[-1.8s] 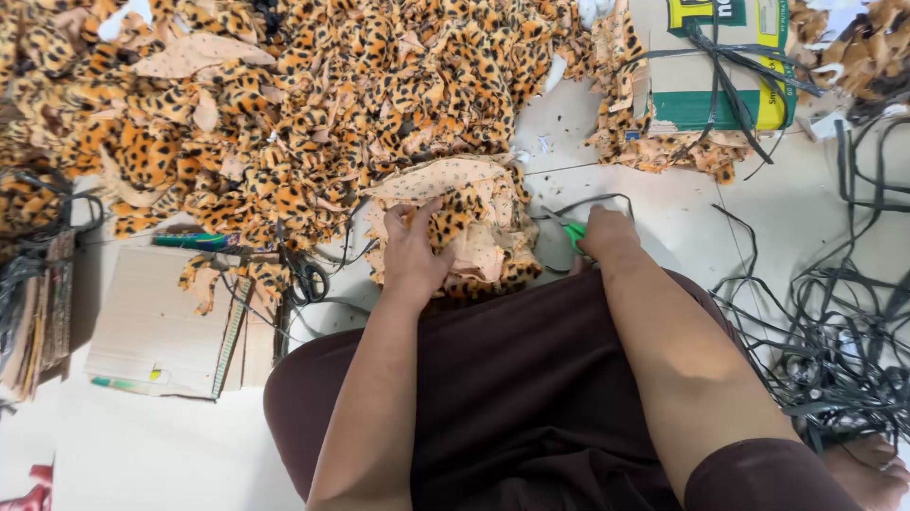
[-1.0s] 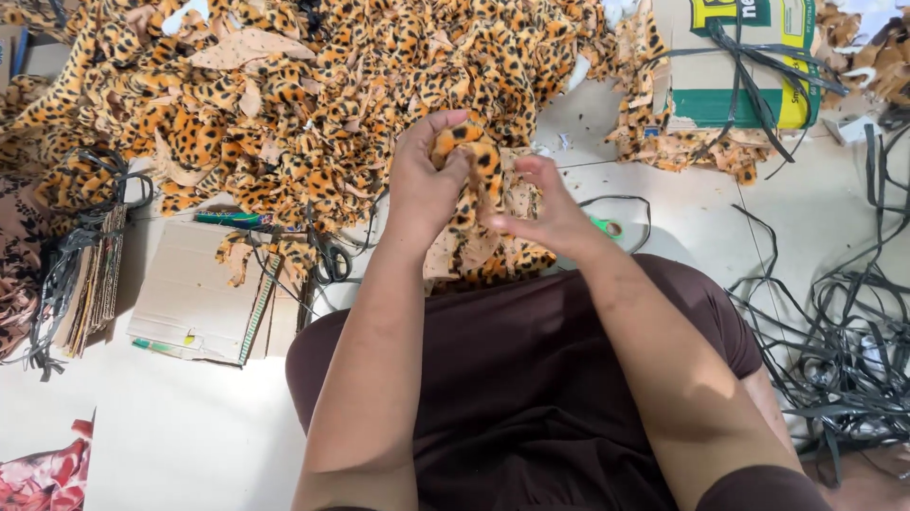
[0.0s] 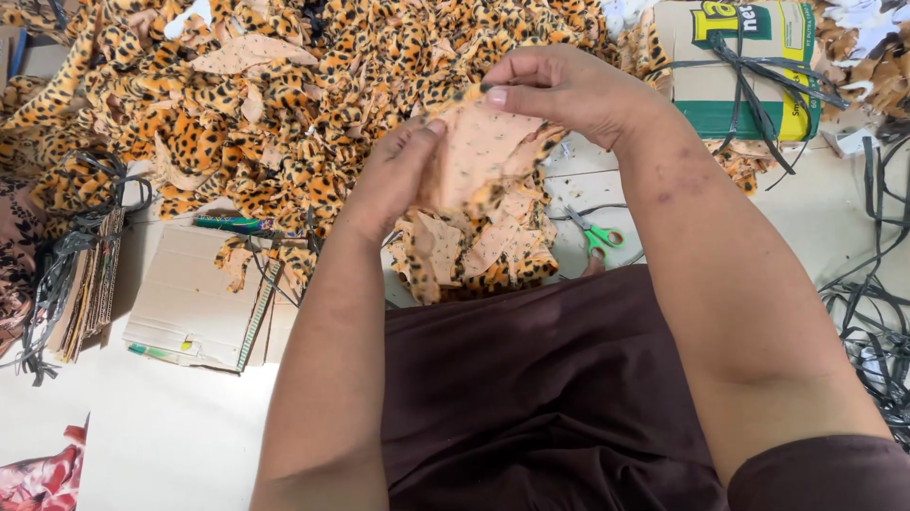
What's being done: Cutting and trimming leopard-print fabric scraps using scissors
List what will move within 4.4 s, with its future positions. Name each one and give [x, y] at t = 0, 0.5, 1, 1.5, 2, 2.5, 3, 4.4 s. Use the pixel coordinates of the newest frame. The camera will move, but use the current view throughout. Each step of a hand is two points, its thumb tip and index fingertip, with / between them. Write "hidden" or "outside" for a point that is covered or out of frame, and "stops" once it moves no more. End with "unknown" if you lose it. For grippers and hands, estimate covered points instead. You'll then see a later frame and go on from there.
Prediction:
wide beige-backed leopard scrap: [481, 153] [450, 210] [439, 198] [358, 176] [335, 169] [292, 177] [322, 214] [350, 249]
long angular leopard scrap: hidden hidden hidden [450, 155] [440, 144] [443, 155] [562, 199] [478, 173]
left hand: [439, 127]/[455, 144] [455, 181]/[471, 159] [430, 154]/[433, 168] [340, 113]/[344, 110] [304, 113]/[304, 118] [241, 130]/[242, 145] [277, 177]/[289, 174] [467, 194]/[461, 159]
right hand: [487, 101]/[488, 102] [486, 144]/[478, 145] [488, 155]/[452, 129] [483, 186]/[515, 185] [509, 170]/[501, 182] [575, 163]/[569, 166] [574, 185]/[568, 180] [482, 159]/[477, 149]

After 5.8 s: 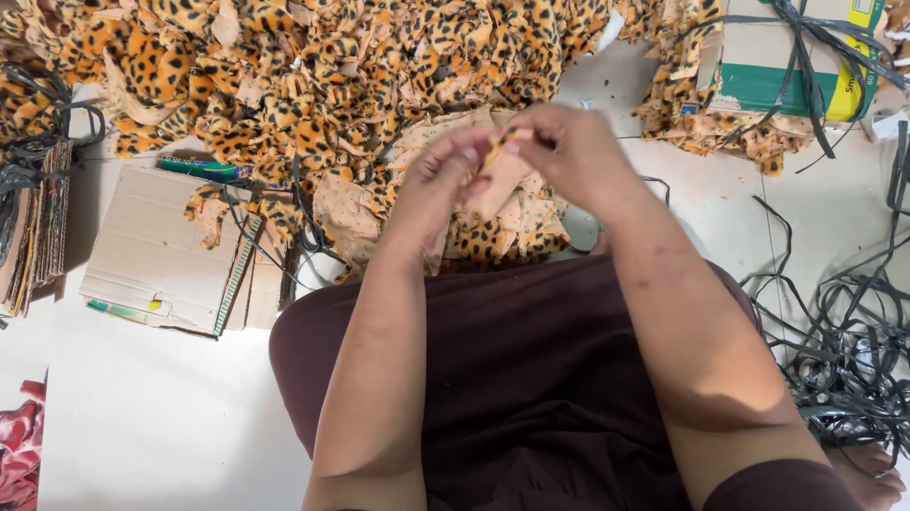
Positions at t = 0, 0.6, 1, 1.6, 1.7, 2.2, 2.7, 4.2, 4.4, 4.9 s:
long angular leopard scrap: [498, 168] [638, 60] [660, 95] [464, 108] [452, 107] [482, 155] stops
narrow leopard fabric strip: hidden hidden [462, 130] [296, 191] [319, 210] [354, 184] [427, 175] [475, 191] stops
left hand: [475, 155]/[490, 132] [477, 163]/[476, 132] [455, 143]/[454, 142] [270, 191]/[260, 181] [271, 196]/[269, 179] [335, 172]/[321, 141] [398, 174]/[362, 143] [401, 213]/[410, 203] [421, 211]/[419, 178] [417, 215]/[424, 214]
right hand: [517, 144]/[500, 129] [693, 20]/outside [710, 52]/[716, 31] [510, 76]/[519, 56] [508, 79]/[516, 60] [538, 162]/[551, 147] [464, 186]/[464, 174] [546, 201]/[537, 196] [547, 196]/[539, 180] [532, 195]/[534, 184]

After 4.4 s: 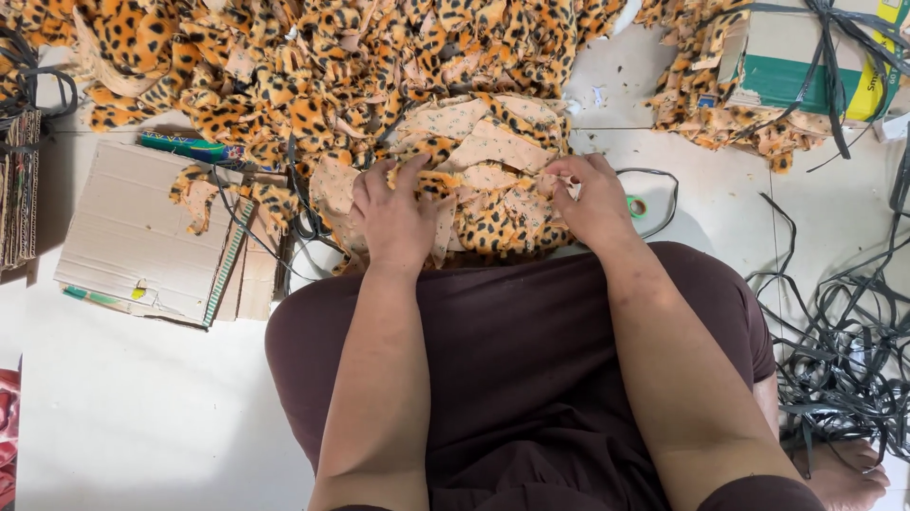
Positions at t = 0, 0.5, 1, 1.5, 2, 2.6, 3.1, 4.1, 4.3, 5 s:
wide beige-backed leopard scrap: [331, 192] [331, 192] [331, 192] [331, 192] [331, 192] [316, 169] [369, 121] [563, 159] [517, 195] [511, 206]
left hand: [425, 200]/[425, 165] [421, 204]/[429, 203] [443, 202]/[442, 191] [487, 195]/[469, 151] [447, 165]/[442, 136] [324, 162]/[324, 151] [389, 174]/[391, 155] [495, 184]/[484, 174] [462, 205]/[448, 173] [433, 189]/[437, 168]
right hand: [558, 188]/[550, 172] [542, 186]/[544, 176] [560, 169]/[557, 161] [492, 173]/[493, 133] [497, 168]/[503, 133] [407, 177]/[397, 147] [360, 93]/[360, 83] [607, 105]/[617, 102] [563, 173]/[571, 172] [569, 212]/[572, 199]

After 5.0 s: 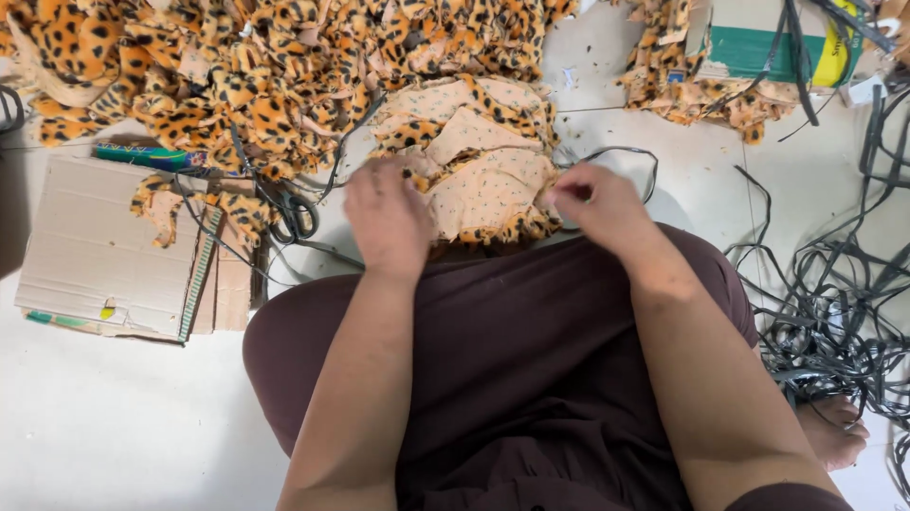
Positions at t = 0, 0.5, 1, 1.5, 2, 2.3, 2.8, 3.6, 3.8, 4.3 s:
green-handled scissors: [597, 188] [597, 188] [597, 188] [597, 188] [597, 188] [597, 188] [597, 188] [519, 149] [494, 136] [420, 99]
wide beige-backed leopard scrap: [486, 196] [502, 177] [509, 176] [506, 181] [494, 181] [481, 183] [470, 217] stops
tapered leopard fabric strip: hidden hidden hidden hidden hidden hidden hidden hidden [276, 108] [256, 111]
left hand: [406, 184]/[407, 162] [509, 219]/[501, 178] [508, 220]/[502, 177] [512, 222]/[502, 177] [497, 215]/[489, 209] [478, 205]/[449, 162] [486, 197]/[470, 153] [318, 124]/[311, 109] [281, 126]/[285, 108] [276, 121]/[266, 119]
right hand: [546, 199]/[549, 185] [570, 201]/[566, 185] [584, 198]/[559, 179] [547, 185]/[547, 149] [540, 190]/[526, 186] [512, 200]/[506, 189] [486, 185]/[497, 140] [586, 178]/[609, 161] [585, 185]/[612, 170] [417, 102]/[413, 95]

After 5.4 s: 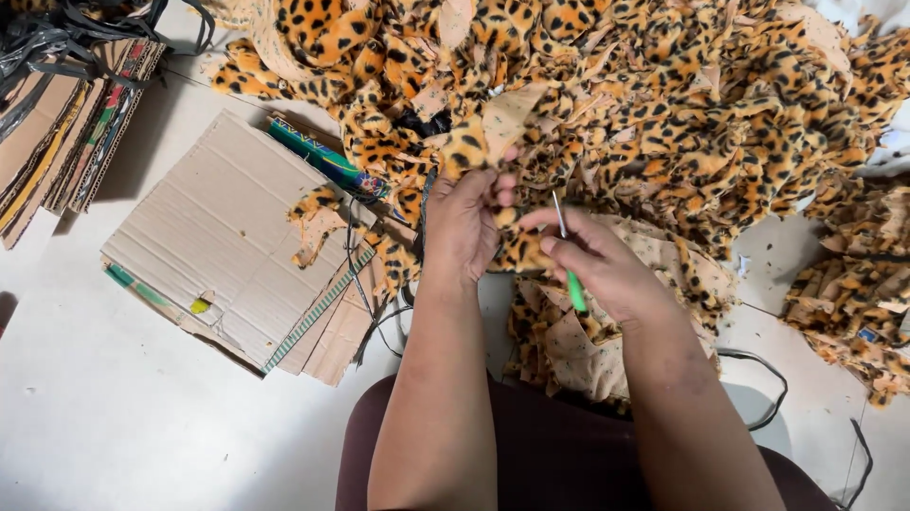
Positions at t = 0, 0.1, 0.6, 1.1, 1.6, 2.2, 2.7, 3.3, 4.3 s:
green-handled scissors: [569, 263] [559, 242] [512, 193] [552, 167] [597, 91] [704, 39] [860, 56] [891, 348] outside
tapered leopard fabric strip: [491, 135] [491, 137] [488, 134] [465, 128] [495, 123] [563, 96] [667, 121] [707, 349] [681, 302]
left hand: [495, 171]/[494, 157] [486, 183]/[484, 176] [488, 156]/[463, 150] [413, 131]/[429, 131] [417, 130]/[447, 130] [385, 149]/[408, 156] [480, 147]/[452, 125] [747, 373]/[737, 364] [623, 307]/[632, 289]
right hand: [550, 250]/[524, 222] [554, 232]/[543, 211] [512, 217]/[528, 203] [534, 189]/[543, 180] [566, 117]/[554, 110] [681, 45]/[647, 48] [841, 75]/[739, 87] [801, 336]/[769, 314] [779, 302]/[826, 273]

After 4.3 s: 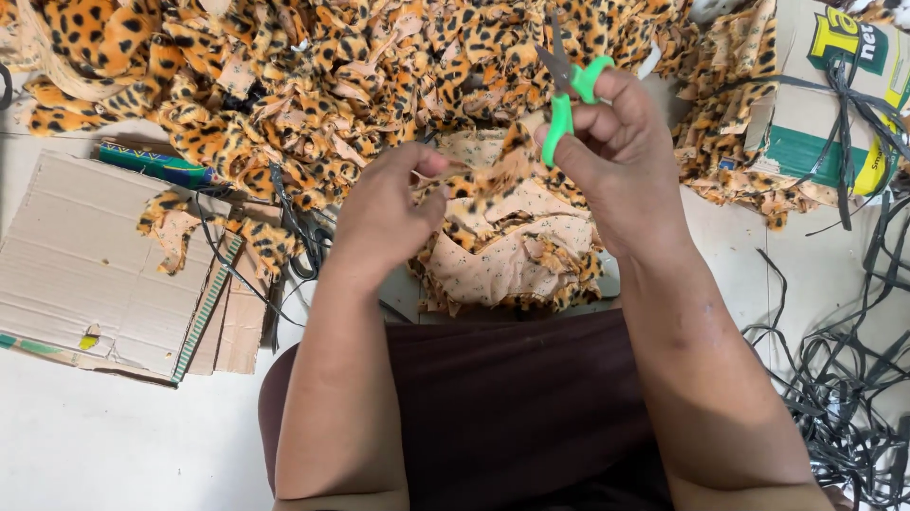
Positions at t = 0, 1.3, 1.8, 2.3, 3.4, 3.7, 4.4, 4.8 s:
green-handled scissors: [570, 88] [496, 270] [497, 276] [488, 285] [522, 207] [549, 204] outside outside
tapered leopard fabric strip: [491, 173] [505, 220] [502, 204] [480, 190] [485, 209] stops
left hand: [446, 197]/[450, 177] [518, 202]/[496, 195] [524, 195]/[511, 187] [480, 140]/[476, 105] [508, 271]/[496, 175] [490, 201]/[451, 132] [253, 45]/[223, 7] [203, 43]/[236, 27]
right hand: [536, 134]/[556, 91] [502, 272]/[508, 256] [503, 273]/[507, 258] [500, 286]/[504, 272] [503, 221]/[520, 190] [512, 220]/[527, 176] [237, 18]/[249, 14] outside

